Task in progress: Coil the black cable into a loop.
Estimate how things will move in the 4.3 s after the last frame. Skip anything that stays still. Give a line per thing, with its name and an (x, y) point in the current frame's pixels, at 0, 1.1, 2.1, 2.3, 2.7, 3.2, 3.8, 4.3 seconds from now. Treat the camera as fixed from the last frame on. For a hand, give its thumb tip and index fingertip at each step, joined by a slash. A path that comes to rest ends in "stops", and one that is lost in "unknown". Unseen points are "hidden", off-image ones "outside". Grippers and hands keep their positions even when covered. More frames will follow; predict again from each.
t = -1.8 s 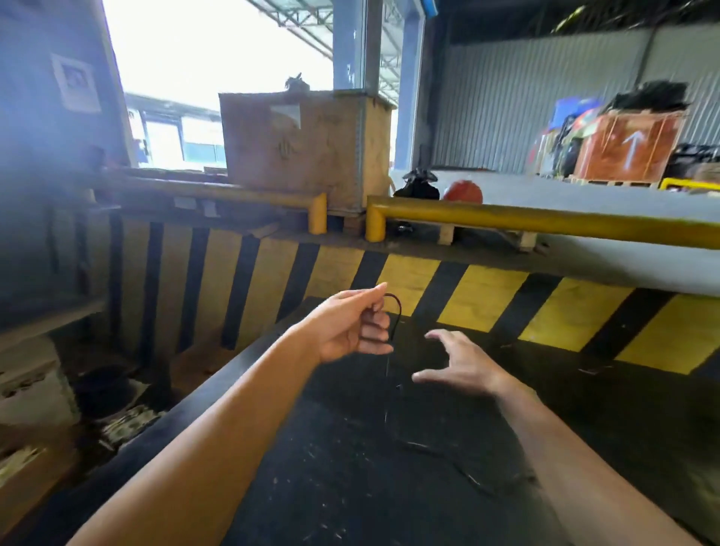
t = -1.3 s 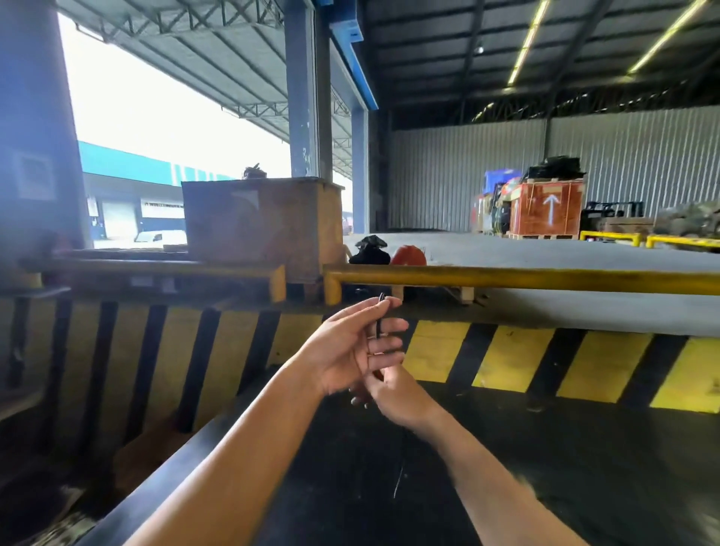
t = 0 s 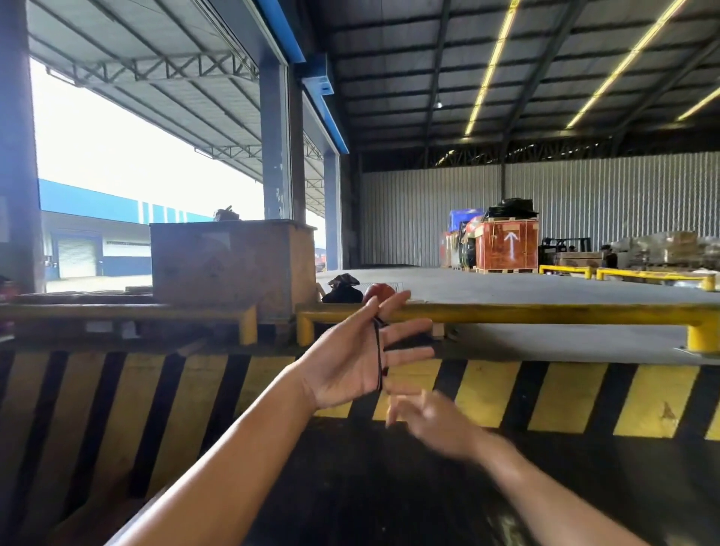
black cable: (380, 358) (377, 370) (378, 383) (378, 307) (386, 382) (371, 288) (395, 356) (297, 312)
left hand: (384, 303)/(419, 300) (355, 339)/(358, 343) (389, 334)/(429, 349) (360, 267)/(392, 258) (400, 351)/(415, 371) (359, 252)/(387, 246) (411, 313)/(455, 325) (297, 276)/(314, 285)
right hand: (389, 397)/(384, 421) (427, 358)/(438, 372) (434, 325)/(439, 337) (392, 386)/(402, 399) (452, 315)/(451, 318) (402, 396)/(407, 405) (437, 333)/(439, 343) (442, 356)/(453, 374)

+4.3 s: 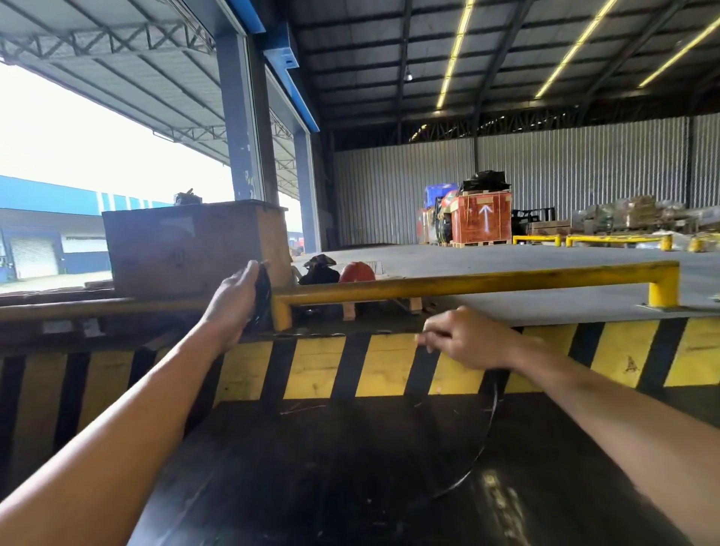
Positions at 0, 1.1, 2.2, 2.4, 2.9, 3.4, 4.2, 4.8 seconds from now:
black cable: (263, 299) (338, 378) (392, 340) (375, 300) (369, 401) (377, 348) (398, 407) (387, 407)
left hand: (256, 259)/(277, 269) (357, 342)/(375, 369) (398, 295)/(440, 308) (361, 259)/(394, 256) (386, 361)/(407, 385) (369, 306)/(393, 312) (403, 331)/(399, 398) (383, 330)/(379, 382)
right hand: (415, 336)/(427, 354) (413, 286)/(423, 291) (426, 341)/(428, 359) (381, 390)/(379, 396) (424, 332)/(427, 338) (374, 400)/(378, 407) (410, 358)/(405, 368) (402, 372)/(391, 389)

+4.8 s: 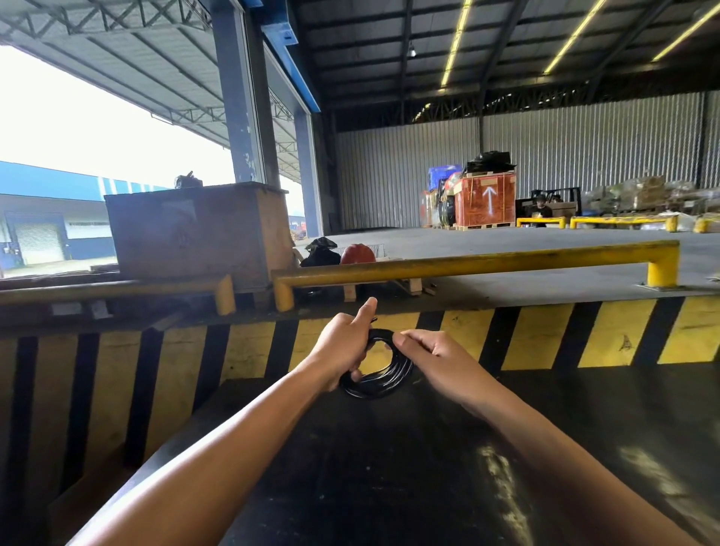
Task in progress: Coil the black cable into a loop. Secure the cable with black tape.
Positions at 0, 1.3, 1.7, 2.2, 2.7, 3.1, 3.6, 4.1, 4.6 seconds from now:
black cable: (377, 366) outside outside (459, 509) (453, 367) (451, 353) (461, 357) (472, 350) (470, 350)
black tape strip: hidden outside outside (493, 451) (479, 324) (477, 314) (502, 288) (486, 303) (472, 300)
left hand: (374, 296)/(370, 344) outside outside (486, 458)/(489, 469) (474, 320)/(466, 337) (472, 305)/(467, 323) (478, 307)/(466, 325) (478, 301)/(475, 302) (473, 291)/(461, 315)
right hand: (390, 333)/(381, 349) outside outside (496, 450)/(504, 447) (480, 332)/(476, 318) (478, 310)/(472, 319) (515, 280)/(505, 285) (476, 315)/(478, 311) (478, 306)/(481, 292)

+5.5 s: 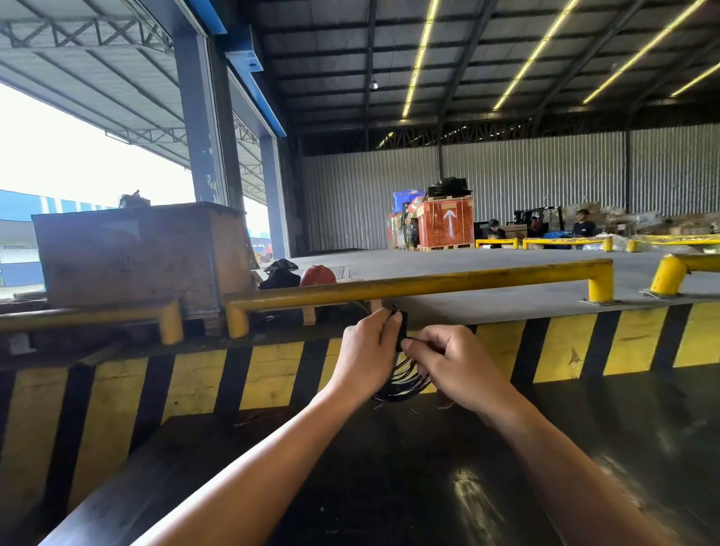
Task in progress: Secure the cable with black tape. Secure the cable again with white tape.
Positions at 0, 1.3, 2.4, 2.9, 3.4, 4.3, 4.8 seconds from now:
black cable: (402, 369) (424, 443) outside (409, 487) (388, 425) (387, 404) (370, 405)
black tape strip: (401, 325) (447, 413) hidden hidden hidden hidden hidden
white tape strip: hidden hidden outside (418, 430) (404, 386) (436, 333) (408, 370)
left hand: (397, 312)/(395, 342) (421, 455)/(421, 432) outside (416, 444)/(421, 444) (402, 378)/(410, 390) (399, 354)/(406, 373) (394, 358)/(396, 379)
right hand: (400, 338)/(401, 358) (451, 410)/(447, 410) outside (420, 430)/(419, 416) (404, 397)/(398, 374) (432, 338)/(442, 318) (411, 376)/(415, 378)

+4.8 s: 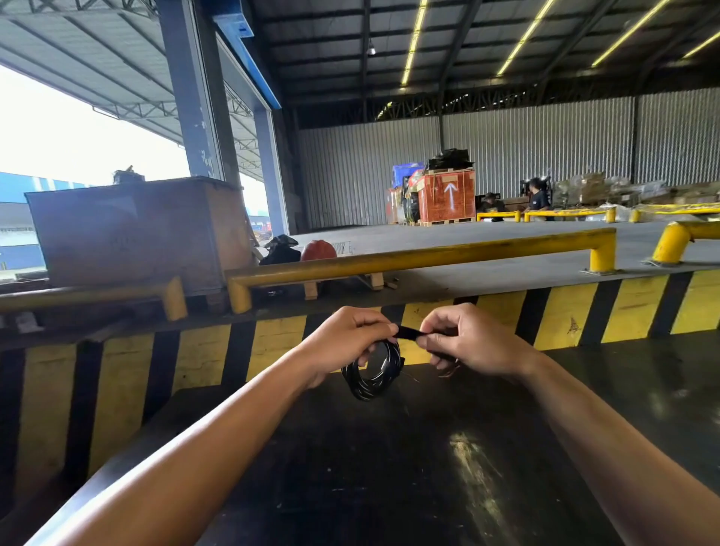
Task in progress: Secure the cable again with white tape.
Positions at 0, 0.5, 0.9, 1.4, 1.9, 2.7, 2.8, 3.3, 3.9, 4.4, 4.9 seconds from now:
black cable: (374, 368) (396, 349) (393, 350) (402, 360) (405, 358) (419, 359) (421, 360) (429, 367) (437, 392) (421, 427) (407, 485)
black tape strip: hidden hidden (413, 369) (415, 380) hidden hidden hidden (449, 401) (443, 427) (405, 464) hidden
white tape strip: (411, 333) (403, 334) (405, 338) (406, 359) (404, 354) (412, 351) (412, 353) (426, 354) (438, 347) (429, 388) (434, 468)
left hand: (397, 323)/(399, 342) (396, 333)/(389, 321) (384, 350)/(384, 331) (402, 361)/(383, 337) (403, 358)/(394, 336) (411, 354)/(418, 330) (413, 352)/(423, 329) (418, 351)/(429, 328) (420, 370)/(429, 335) (412, 406)/(391, 331) (391, 503)/(387, 485)
right hand: (414, 339)/(417, 342) (403, 338)/(407, 343) (409, 336)/(413, 334) (406, 353)/(410, 352) (405, 348)/(401, 335) (412, 350)/(413, 346) (414, 354)/(415, 348) (424, 353)/(418, 349) (435, 345)/(438, 336) (424, 385)/(425, 378) (433, 468)/(439, 460)

